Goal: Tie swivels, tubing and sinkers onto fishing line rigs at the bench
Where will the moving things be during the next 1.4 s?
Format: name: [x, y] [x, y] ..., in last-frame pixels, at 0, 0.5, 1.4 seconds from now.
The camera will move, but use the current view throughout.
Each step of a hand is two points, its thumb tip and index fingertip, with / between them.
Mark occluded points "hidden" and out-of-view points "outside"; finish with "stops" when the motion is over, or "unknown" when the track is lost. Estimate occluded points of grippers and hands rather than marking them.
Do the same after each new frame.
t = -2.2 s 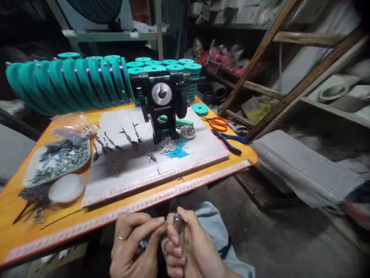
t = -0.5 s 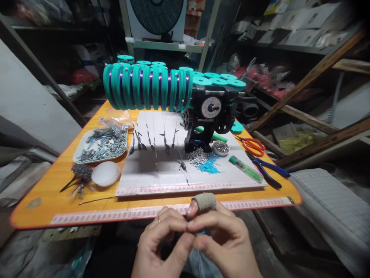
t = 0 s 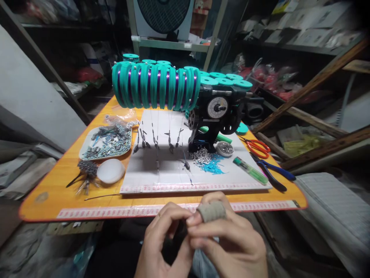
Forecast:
fishing line rig with blue tubing: [188, 229] [204, 225] [199, 229]
left hand: [196, 232]/[196, 226] [193, 227]/[200, 225] [188, 228]/[195, 236]
right hand: [189, 239]/[188, 237] [212, 221]/[203, 218] [208, 221]/[198, 227]

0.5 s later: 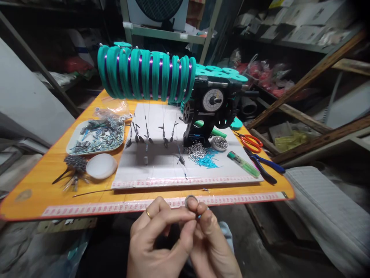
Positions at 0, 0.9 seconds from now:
left hand: [186, 220]/[194, 218] [182, 222]/[188, 229]
right hand: [205, 214]/[197, 212] [201, 214]/[191, 220]

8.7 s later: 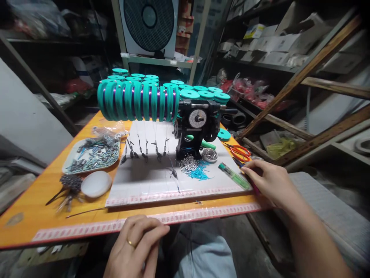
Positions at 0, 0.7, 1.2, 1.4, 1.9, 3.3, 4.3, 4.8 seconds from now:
pink-handled hook tool: [254, 188] [249, 182] stops
fishing line rig with blue tubing: [169, 228] [169, 218] [168, 229] [171, 220] [170, 238] [187, 233] stops
left hand: [149, 236]/[169, 232] [151, 227]/[165, 219] [159, 238]/[168, 240] [158, 230]/[166, 219] [161, 234]/[170, 240] [172, 236]/[177, 242] stops
right hand: [245, 169]/[245, 171] [212, 220]/[208, 217] [198, 229]/[197, 233] [196, 232]/[195, 234] [198, 234]/[198, 233] [183, 230]/[182, 234] [184, 230]/[181, 237] [180, 232]/[181, 238]

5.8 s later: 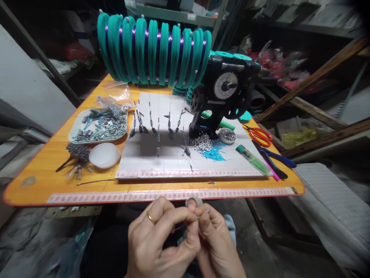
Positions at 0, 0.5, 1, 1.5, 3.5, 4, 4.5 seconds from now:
pink-handled hook tool: [269, 167] [269, 167] [269, 167] [269, 167] [278, 171] [311, 197] [280, 181]
fishing line rig with blue tubing: [203, 215] [197, 222] [195, 221] [194, 228] hidden hidden hidden
left hand: [186, 217]/[195, 222] [183, 223]/[190, 226] [182, 222]/[191, 222] [182, 222]/[190, 234] unknown
right hand: [203, 213]/[196, 215] [200, 220]/[199, 222] [198, 222]/[200, 222] [198, 227]/[200, 228] [278, 177]/[272, 168] [311, 202]/[307, 196] [271, 182]/[267, 182]

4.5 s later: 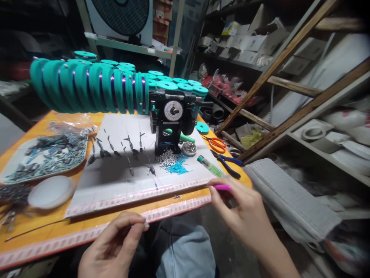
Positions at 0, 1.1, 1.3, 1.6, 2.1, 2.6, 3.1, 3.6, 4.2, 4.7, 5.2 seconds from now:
pink-handled hook tool: [220, 187] [153, 234] [154, 234] [156, 233] [157, 231] [159, 233] [166, 233] [168, 234] [143, 265] [246, 182] [225, 168]
fishing line rig with blue tubing: hidden [109, 228] [110, 228] [110, 228] [110, 228] [111, 229] [108, 233] [108, 233] [109, 231] [115, 229] [137, 228]
right hand: [217, 188]/[214, 189] [148, 232]/[145, 232] [148, 232]/[144, 233] [149, 230]/[146, 232] [149, 230]/[145, 232] [148, 232]/[143, 233] [149, 235]/[146, 238] [148, 235]/[144, 238] [132, 252]/[125, 249] [229, 171]/[227, 165] [206, 184]/[202, 164]

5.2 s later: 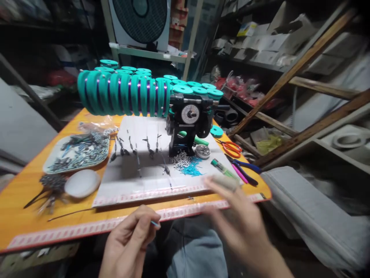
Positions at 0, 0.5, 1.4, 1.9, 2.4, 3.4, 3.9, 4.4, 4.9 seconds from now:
fishing line rig with blue tubing: [154, 224] [145, 224] [161, 225] [159, 224] [157, 222] [160, 235] [162, 231] [164, 238] [165, 240]
left hand: [155, 218]/[153, 220] [145, 221]/[154, 214] unknown
right hand: [219, 187]/[215, 167] [159, 225]/[148, 222] [163, 224]/[162, 226] [203, 150]/[198, 153] [197, 179]/[195, 182] [163, 233]/[166, 237] [167, 232]/[158, 235] [168, 234]/[159, 239] [161, 250]/[168, 222]

